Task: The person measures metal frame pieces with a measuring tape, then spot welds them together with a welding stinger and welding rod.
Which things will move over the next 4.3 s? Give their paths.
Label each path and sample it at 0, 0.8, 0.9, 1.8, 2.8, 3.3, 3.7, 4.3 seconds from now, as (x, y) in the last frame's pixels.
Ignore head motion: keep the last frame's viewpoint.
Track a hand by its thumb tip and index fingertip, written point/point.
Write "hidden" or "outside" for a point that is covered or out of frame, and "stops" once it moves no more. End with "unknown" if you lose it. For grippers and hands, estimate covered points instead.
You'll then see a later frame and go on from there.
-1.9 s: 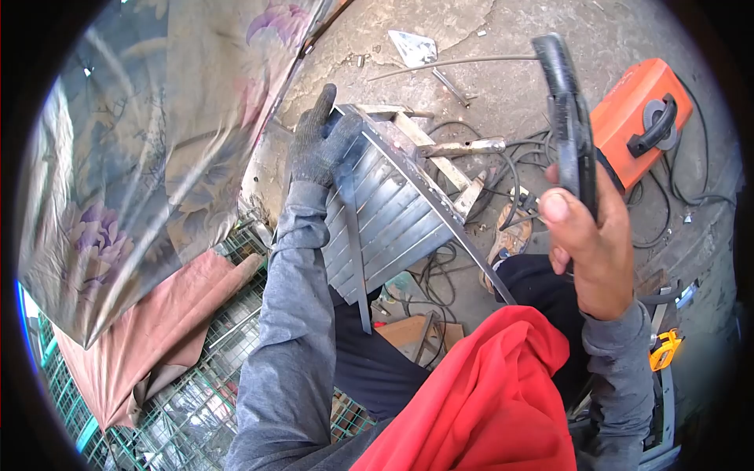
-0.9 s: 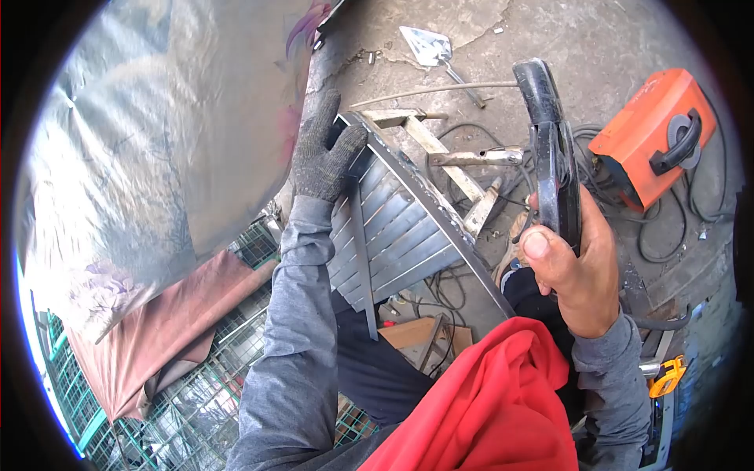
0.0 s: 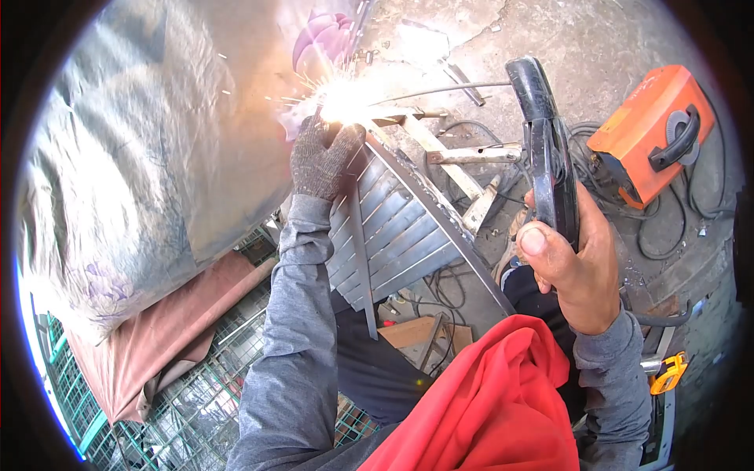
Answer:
black welding stinger with rod: (547, 151) (562, 165) (559, 163) (550, 149) (568, 159) (593, 165) (624, 199) hidden
slatted metal panel with frame: (389, 221) (387, 225) (386, 225) (384, 219) (382, 228) (380, 223) (366, 226) (370, 224)
left hand: (353, 130)/(336, 116) (366, 132)/(332, 96) (364, 131)/(331, 97) (360, 127)/(333, 93) (352, 135)/(329, 104) (362, 133)/(311, 99) (315, 190)/(308, 159) (291, 221)/(287, 203)
right hand: (519, 231)/(531, 208) (526, 259)/(538, 224) (524, 257)/(536, 222) (519, 238)/(532, 210) (535, 248)/(538, 207) (581, 217)/(563, 189) (615, 239)/(587, 200) outside/(661, 445)

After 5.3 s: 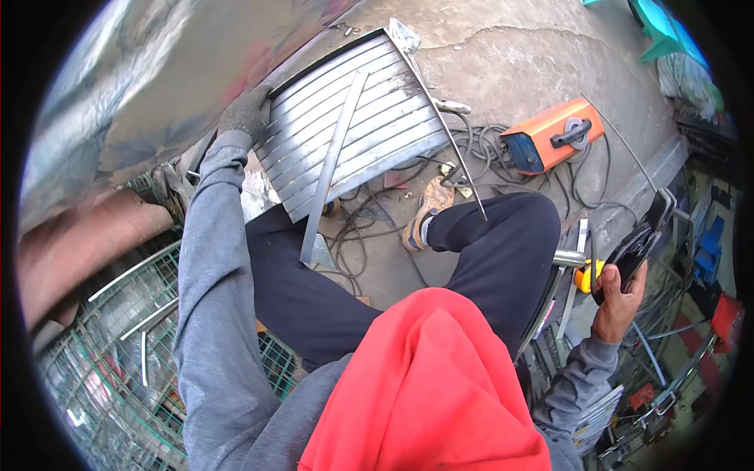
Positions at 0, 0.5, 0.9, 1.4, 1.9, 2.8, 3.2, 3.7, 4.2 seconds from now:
black welding stinger with rod: (639, 241) (553, 185) (537, 145) (532, 142) (533, 142) (537, 142) (541, 145) (540, 153) (543, 160)
left hand: (268, 100)/(268, 89) (269, 102)/(268, 88) (269, 104)/(266, 94) (268, 105)/(263, 97) (264, 107)/(260, 94) (277, 105)/(271, 89) (249, 144)/(239, 124) (313, 231)/(283, 201) (281, 212)/(278, 196)
right hand: (609, 266)/(622, 248) (544, 215)/(555, 199) (536, 172)/(548, 158) (534, 173)/(548, 153) (535, 174)/(548, 154) (533, 171)/(545, 159) (530, 175)/(547, 163) (527, 183)/(547, 170) (531, 190)/(551, 175)

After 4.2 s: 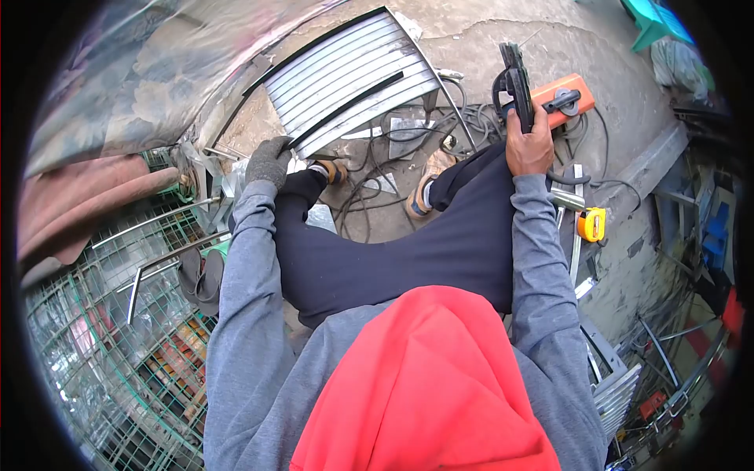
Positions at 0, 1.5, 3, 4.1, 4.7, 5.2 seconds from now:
black welding stinger with rod: (518, 86) (514, 84) (513, 83) (514, 84) (516, 105) (492, 212)
flat metal bar: (343, 108) hidden (355, 123) (361, 124) stops
right hand: (512, 112)/(530, 101) (511, 111)/(527, 99) (508, 111)/(525, 102) (506, 110)/(526, 98) (512, 130)/(529, 117) (507, 225)/(509, 196)

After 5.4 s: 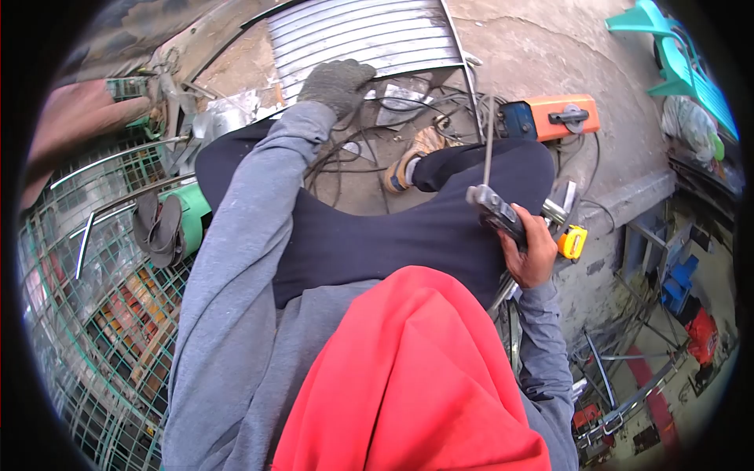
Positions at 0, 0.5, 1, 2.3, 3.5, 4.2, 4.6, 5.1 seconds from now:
black welding stinger with rod: (497, 212) (664, 237) (674, 312) (444, 189) (444, 187) (444, 190) stops
right hand: (504, 230)/(518, 204) (650, 241)/(658, 237) (655, 326)/(661, 322) (448, 216)/(467, 191) (449, 216)/(468, 192) (448, 219)/(467, 195) (447, 227)/(466, 203) (445, 221)/(464, 198)

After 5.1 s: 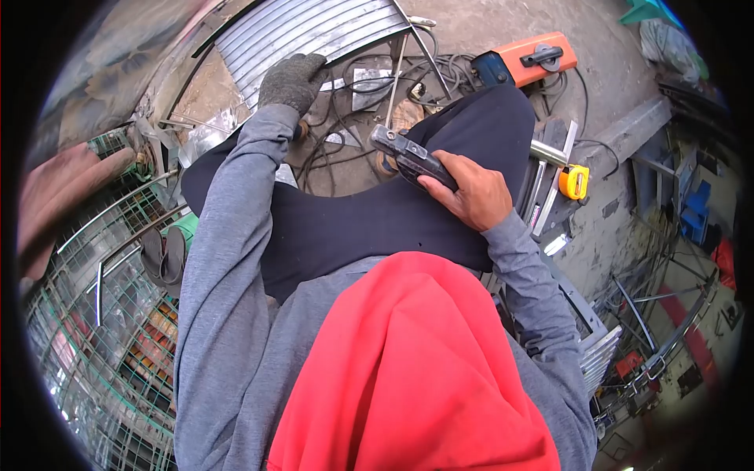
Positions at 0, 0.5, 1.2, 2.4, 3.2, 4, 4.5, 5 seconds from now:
black welding stinger with rod: (412, 157) (413, 153) (412, 150) hidden (406, 159) (409, 154) (424, 172) (445, 145)

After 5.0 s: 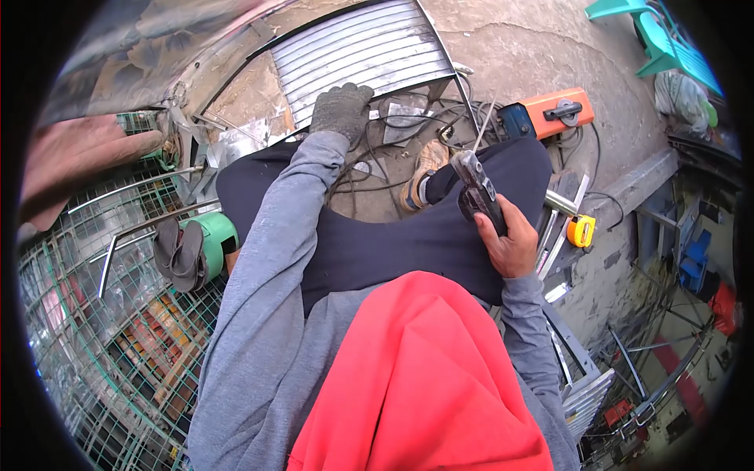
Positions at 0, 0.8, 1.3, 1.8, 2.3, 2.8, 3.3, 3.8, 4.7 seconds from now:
black welding stinger with rod: (478, 188) (492, 174) (493, 172) (494, 171) (495, 169) (495, 169) (494, 168) (498, 169) (500, 172)
left hand: (369, 107)/(366, 95) (366, 109)/(360, 98) (368, 107)/(363, 96) (364, 107)/(359, 97) (362, 106)/(360, 96) (326, 123)/(322, 112) (326, 123)/(323, 113) (326, 123)/(324, 112) (266, 87)/(262, 86)
right hand: (477, 216)/(495, 196) (486, 200)/(501, 184) unknown

